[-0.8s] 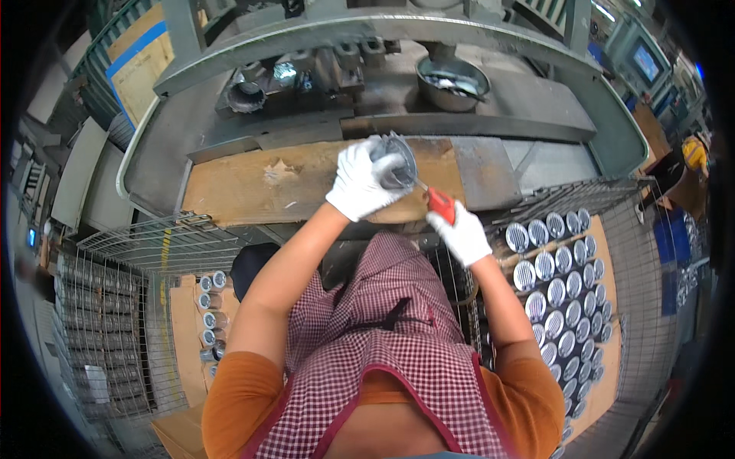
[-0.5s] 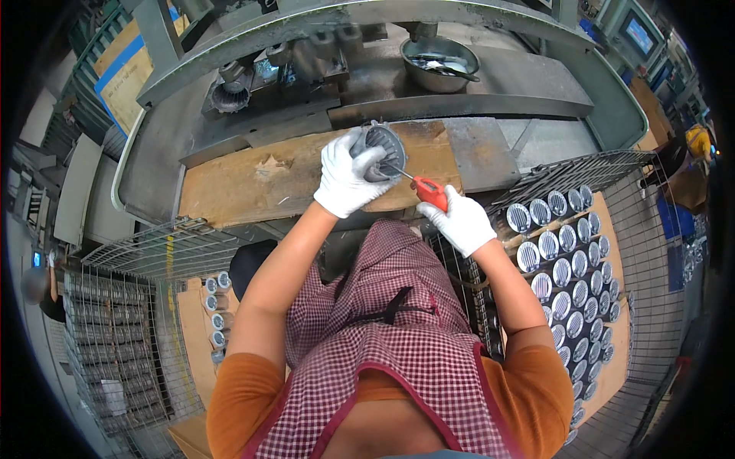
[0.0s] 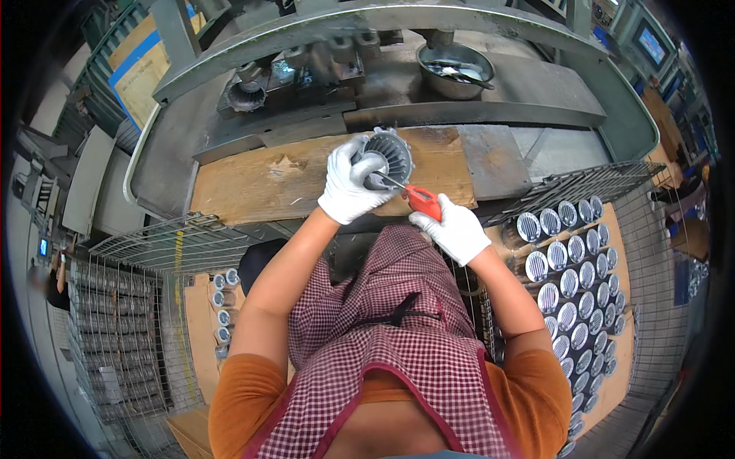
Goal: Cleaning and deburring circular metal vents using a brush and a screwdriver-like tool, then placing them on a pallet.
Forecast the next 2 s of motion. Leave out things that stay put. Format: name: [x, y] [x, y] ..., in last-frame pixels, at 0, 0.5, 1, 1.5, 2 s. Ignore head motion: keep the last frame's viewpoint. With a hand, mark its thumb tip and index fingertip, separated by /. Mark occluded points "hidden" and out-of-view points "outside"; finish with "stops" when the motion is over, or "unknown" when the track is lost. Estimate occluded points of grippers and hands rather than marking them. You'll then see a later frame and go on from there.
ribbed cylindrical metal vent: [386, 161] [350, 152] stops
red air blow gun with thin metal nozzle: [423, 201] [604, 159] [581, 176] stops
left hand: [393, 188]/[380, 157] [291, 125]/[290, 117] [306, 142]/[305, 140] [316, 147]/[314, 145] [316, 148]/[314, 147]
right hand: [414, 218]/[439, 209] [581, 155]/[592, 161] [487, 98]/[513, 81] [483, 97]/[487, 88] [480, 103]/[483, 88]

